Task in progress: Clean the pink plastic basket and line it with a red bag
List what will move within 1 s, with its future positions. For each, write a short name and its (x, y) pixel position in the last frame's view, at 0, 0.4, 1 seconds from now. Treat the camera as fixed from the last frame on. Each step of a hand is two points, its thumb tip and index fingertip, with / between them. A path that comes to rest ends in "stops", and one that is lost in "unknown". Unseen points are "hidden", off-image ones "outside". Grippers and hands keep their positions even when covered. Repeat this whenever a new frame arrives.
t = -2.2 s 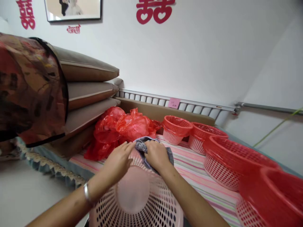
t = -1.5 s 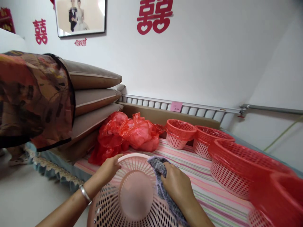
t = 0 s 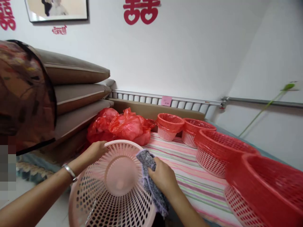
pink plastic basket: (115, 186) (126, 192) (115, 198)
blue-grey cleaning cloth: (151, 180) (146, 161) (142, 163)
left hand: (109, 150)/(111, 148) (125, 154)/(128, 153) unknown
right hand: (152, 166)/(152, 163) (145, 153)/(142, 147) (144, 155)/(143, 151)

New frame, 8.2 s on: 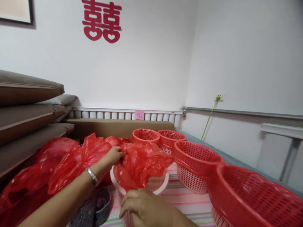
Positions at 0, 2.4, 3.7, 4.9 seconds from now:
red plastic bag: (141, 164) (140, 170) (136, 174) (141, 178)
left hand: (130, 151)/(128, 154) (118, 152)/(120, 149) (110, 178)/(112, 177) (120, 198)/(120, 202)
right hand: (131, 216)/(120, 220) (162, 159)/(161, 158) (158, 174)/(155, 172) (164, 197)/(163, 202)

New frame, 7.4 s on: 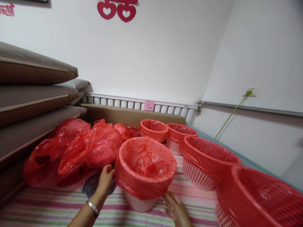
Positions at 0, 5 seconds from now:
pink plastic basket: (144, 177) (161, 153)
red plastic bag: (146, 165) (164, 145)
right hand: (170, 190)/(170, 191) (173, 156)/(170, 156)

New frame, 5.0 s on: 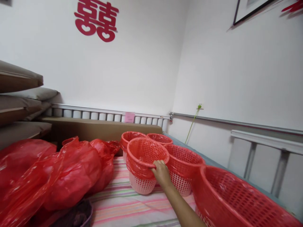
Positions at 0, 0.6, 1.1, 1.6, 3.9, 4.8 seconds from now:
pink plastic basket: (144, 167) (145, 168) (145, 173) (145, 173) (152, 182) (162, 195)
red plastic bag: (147, 158) (146, 159) (147, 164) (147, 164) (153, 168) (161, 177)
right hand: (155, 168)/(153, 169) (152, 177)/(152, 165) outside/(148, 194) (134, 207)/(145, 173) (165, 183)/(169, 186) (188, 190)/(187, 187)

